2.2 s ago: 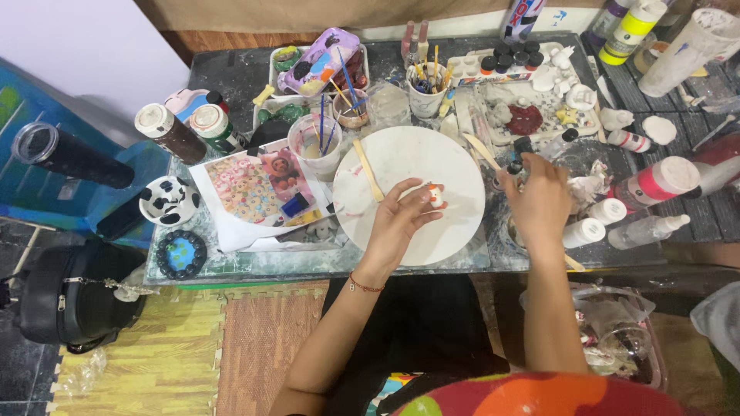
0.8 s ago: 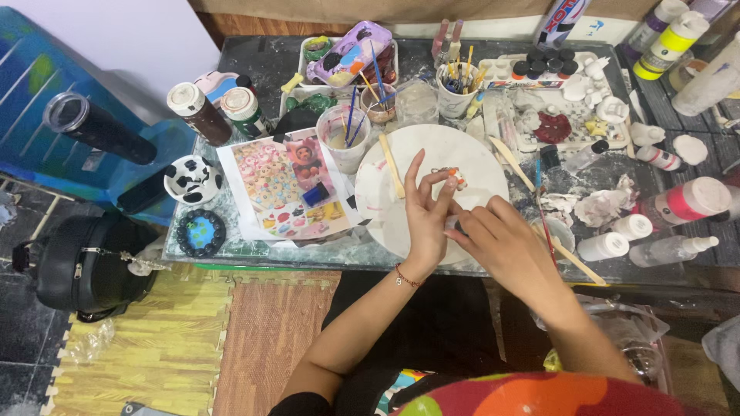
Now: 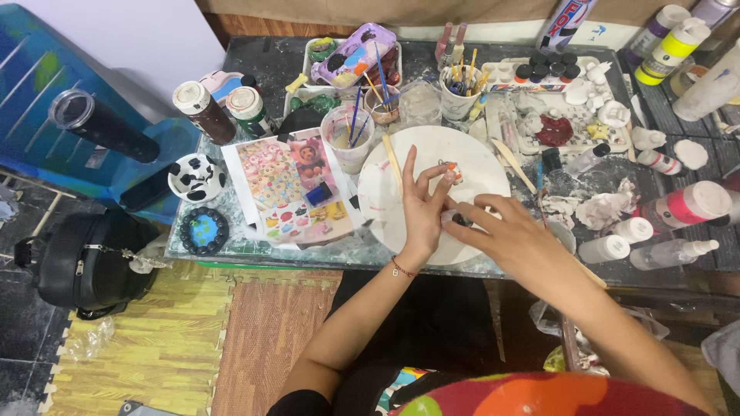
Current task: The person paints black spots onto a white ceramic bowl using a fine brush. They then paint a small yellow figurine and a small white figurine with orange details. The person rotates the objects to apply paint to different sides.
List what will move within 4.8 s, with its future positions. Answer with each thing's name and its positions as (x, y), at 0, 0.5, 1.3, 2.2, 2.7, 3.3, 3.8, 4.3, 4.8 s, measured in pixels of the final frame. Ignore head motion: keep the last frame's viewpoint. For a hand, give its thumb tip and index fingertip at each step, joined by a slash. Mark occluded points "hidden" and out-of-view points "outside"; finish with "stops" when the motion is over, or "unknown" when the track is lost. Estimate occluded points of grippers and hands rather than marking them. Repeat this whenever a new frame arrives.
small white figurine with orange details: (452, 173) (449, 169) (434, 170) (384, 156) (334, 163) (323, 165) stops
small black bottle cap: (460, 218) (461, 221) (477, 202) (463, 209) stops
thin dark blue paintbrush: (362, 127) (362, 127) (362, 127) (362, 127) (360, 126) (351, 106) (346, 112) (347, 113) hidden
left hand: (450, 176)/(412, 146) (447, 177)/(405, 143) (432, 173)/(408, 149) (376, 164)/(368, 145) (326, 172)/(314, 155) (315, 175)/(305, 161) (316, 173)/(315, 157) (317, 169)/(312, 153) (314, 170)/(306, 155)
right hand: (489, 247)/(452, 221) (484, 250)/(463, 226) (470, 211)/(479, 195) (441, 214)/(449, 183) (364, 105)/(366, 103) (368, 82)/(385, 79) (360, 112)/(371, 106) (364, 92)/(369, 87) (338, 90)/(343, 91)

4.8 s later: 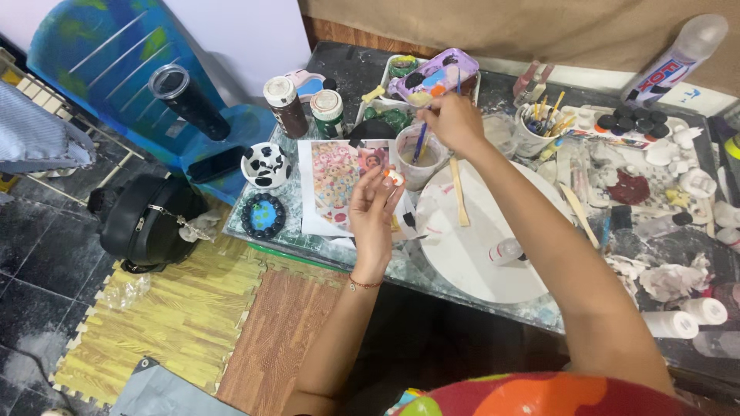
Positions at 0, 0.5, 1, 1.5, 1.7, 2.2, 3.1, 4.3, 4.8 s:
small white figurine with orange details: (394, 178) (398, 177) (399, 178) (402, 179) (404, 182) (427, 179) (485, 214) (482, 219) (484, 221)
blue flat-tipped paintbrush: (421, 140) (441, 139) (432, 122) (430, 127) (428, 139) (578, 134) (600, 330) (580, 333) (598, 347)
left hand: (385, 185)/(380, 169) (391, 185)/(386, 171) (390, 186)/(386, 171) (395, 187)/(389, 172) (397, 188)/(392, 174) (419, 185)/(417, 174) (477, 219)/(473, 203) stops
right hand: (421, 112)/(425, 113) (455, 119)/(463, 121) (445, 96)/(455, 99) (448, 133)/(440, 119) (447, 149)/(437, 139) (632, 152)/(587, 144) (630, 345)/(606, 338) (605, 356)/(595, 350) (625, 364)/(613, 353)

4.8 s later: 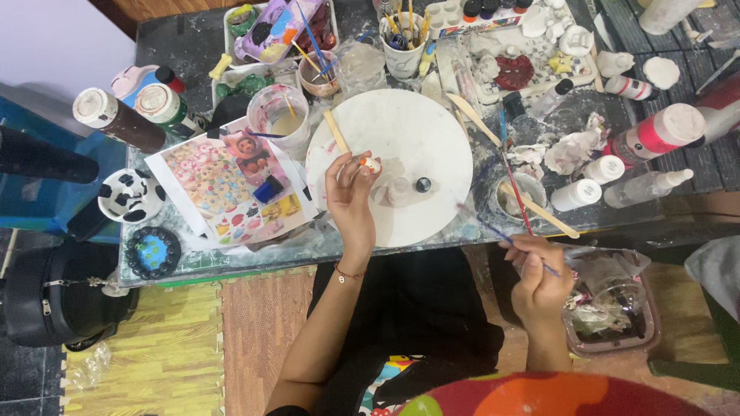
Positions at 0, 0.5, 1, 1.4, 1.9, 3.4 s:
small white figurine with orange details: (370, 165) (370, 166) (375, 165) (378, 168) (379, 168) (423, 224)
blue flat-tipped paintbrush: (509, 240) (503, 238) (504, 218) (466, 185) (424, 170) (533, 222)
left hand: (366, 172)/(353, 155) (368, 173)/(352, 156) (371, 174)/(358, 154) (374, 176)/(358, 151) (372, 175)/(357, 150) (410, 230)/(408, 185)
right hand: (530, 248)/(519, 241) (530, 252)/(520, 248) (553, 230)/(552, 222) (481, 178)/(485, 172) (422, 161)/(432, 158) (594, 194)/(562, 215)

